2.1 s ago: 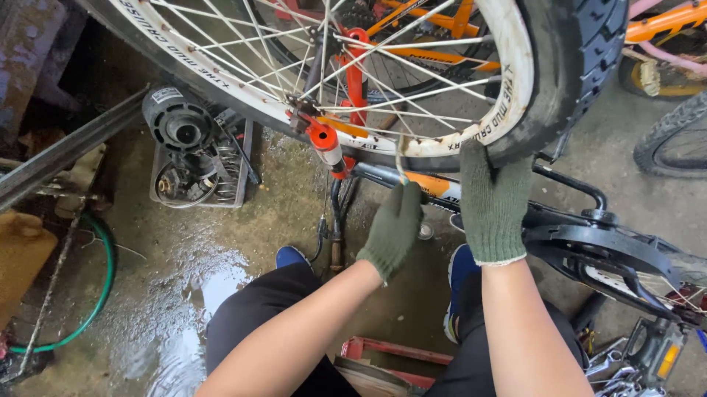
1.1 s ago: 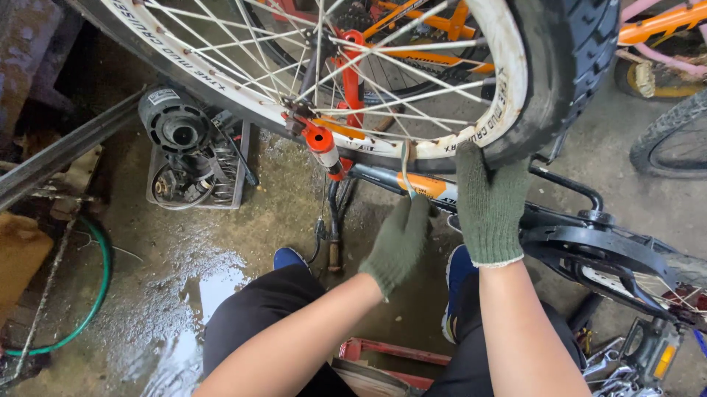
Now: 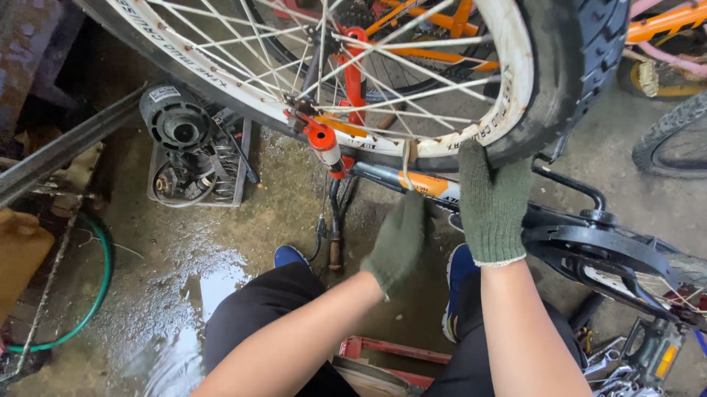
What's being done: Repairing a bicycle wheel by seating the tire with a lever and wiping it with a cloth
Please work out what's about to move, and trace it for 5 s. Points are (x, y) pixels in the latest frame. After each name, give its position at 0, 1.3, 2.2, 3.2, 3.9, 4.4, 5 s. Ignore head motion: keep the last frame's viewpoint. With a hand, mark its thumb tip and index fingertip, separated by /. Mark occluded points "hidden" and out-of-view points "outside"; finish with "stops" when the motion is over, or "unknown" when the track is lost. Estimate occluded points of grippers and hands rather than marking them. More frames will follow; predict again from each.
left hand: (415, 187)/(435, 218) (422, 201)/(433, 224) (415, 193)/(429, 210) (427, 204)/(439, 221) (414, 190)/(428, 213) (426, 199)/(435, 215) (409, 190)/(425, 211)

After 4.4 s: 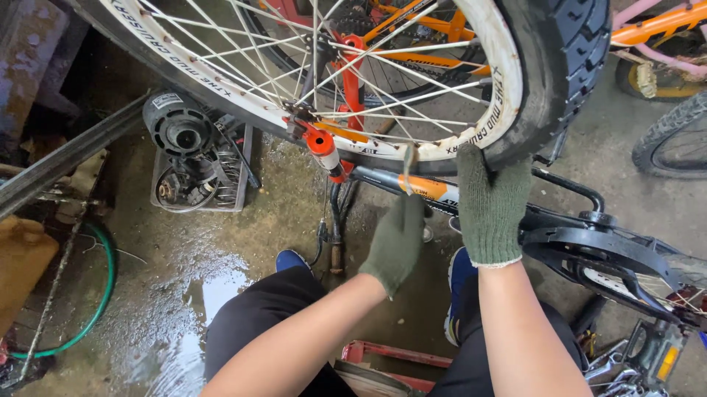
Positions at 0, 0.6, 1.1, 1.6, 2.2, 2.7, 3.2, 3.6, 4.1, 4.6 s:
small cleaning brush: (407, 173) (394, 171) (383, 167) (392, 168) (383, 160) (392, 165) (393, 168) (392, 166) (386, 163) (386, 153)
left hand: (424, 201)/(433, 216) (406, 192)/(423, 212) (398, 190)/(418, 210) (408, 191)/(423, 212) (402, 178)/(414, 197) (408, 185)/(425, 210) (409, 188)/(427, 215) (411, 191)/(426, 216) (408, 184)/(420, 209) (400, 173)/(416, 201)
right hand: (460, 130)/(493, 120) (463, 137)/(495, 120) (463, 132)/(498, 120) (469, 134)/(505, 119) (468, 128)/(504, 119) (461, 133)/(496, 120) (469, 131)/(501, 120) (466, 130)/(503, 115) stops

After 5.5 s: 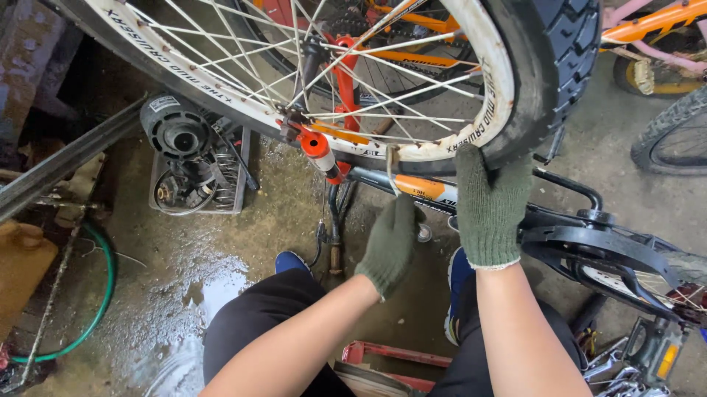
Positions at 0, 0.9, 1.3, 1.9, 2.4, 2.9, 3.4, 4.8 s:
small cleaning brush: (390, 173) (381, 165) (376, 169) (391, 175) (378, 168) (371, 172) (363, 173) (371, 171)
left hand: (410, 196)/(423, 220) (401, 187)/(416, 209) (404, 194)/(417, 212) (410, 196)/(423, 210) (393, 187)/(411, 205) (392, 191)/(407, 211) (384, 190)/(402, 207) (402, 203)/(406, 211)

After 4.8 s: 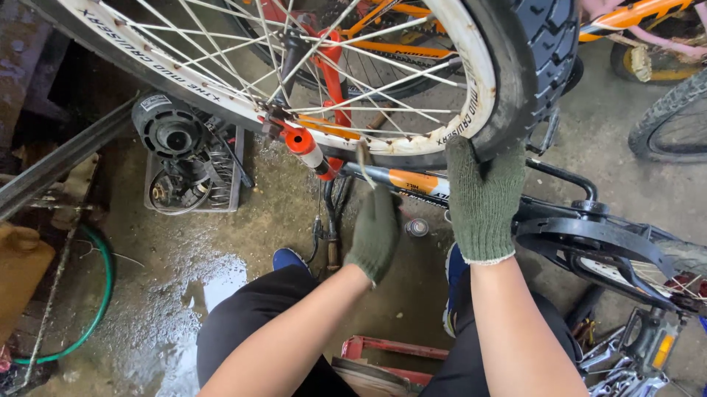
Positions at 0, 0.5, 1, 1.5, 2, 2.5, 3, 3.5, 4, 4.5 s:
small cleaning brush: (362, 165) (361, 164) (359, 164) (368, 163) (366, 162) (381, 168) (384, 169) (375, 165) (368, 164) (366, 165)
left hand: (394, 196)/(399, 204) (379, 183)/(389, 190) (378, 185)/(389, 193) (392, 183)/(398, 195) (387, 182)/(395, 190) (405, 192)/(412, 201) (406, 189)/(413, 200) (402, 187)/(407, 197) (393, 190)/(403, 199) (386, 184)/(392, 193)

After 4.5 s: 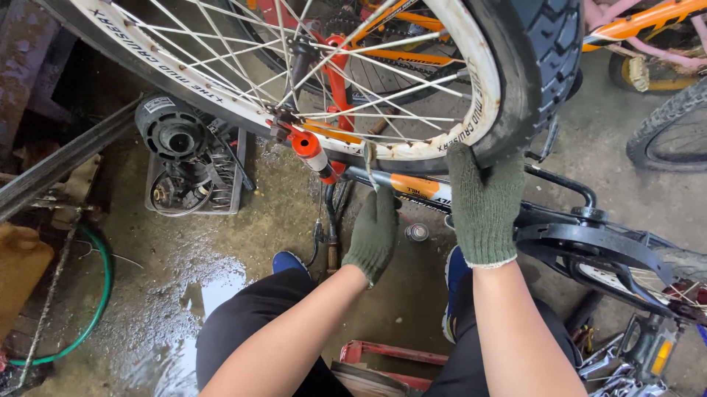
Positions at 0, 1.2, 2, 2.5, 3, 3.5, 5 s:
small cleaning brush: (368, 168) (387, 172) (383, 168) (400, 170) (375, 170) (398, 181) (378, 170)
left hand: (388, 187)/(394, 196) (404, 194)/(417, 213) (399, 189)/(409, 200) (406, 193)/(407, 202) (385, 189)/(392, 198) (411, 201)/(409, 212) (387, 188)/(402, 199)
right hand: (452, 132)/(485, 117) (461, 133)/(495, 116) (420, 156)/(464, 123) (437, 154)/(484, 117) (453, 163)/(477, 121) (438, 164)/(483, 121) (444, 156)/(464, 141)

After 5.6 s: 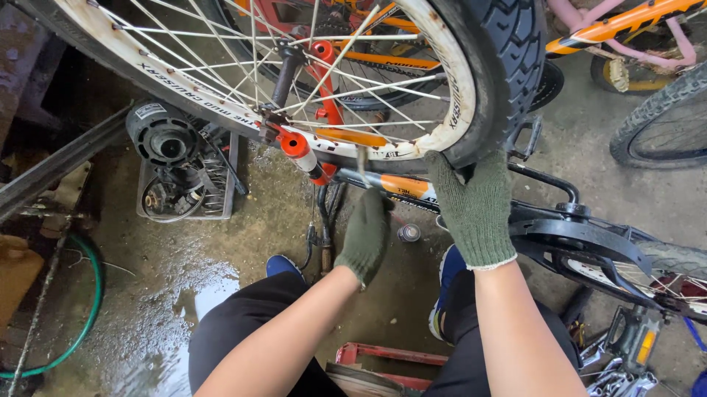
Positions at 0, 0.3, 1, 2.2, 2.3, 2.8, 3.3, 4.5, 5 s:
small cleaning brush: (362, 169) (372, 171) (362, 169) (368, 172) (376, 175) (371, 171) (372, 170) (376, 172) (377, 174)
right hand: (438, 162)/(464, 139) (428, 168)/(458, 132) (424, 159)/(464, 128) (436, 151)/(468, 122) (437, 149)/(469, 121) (428, 147)/(459, 118) (428, 149)/(459, 121) (433, 153)/(462, 125) (432, 157)/(458, 130)

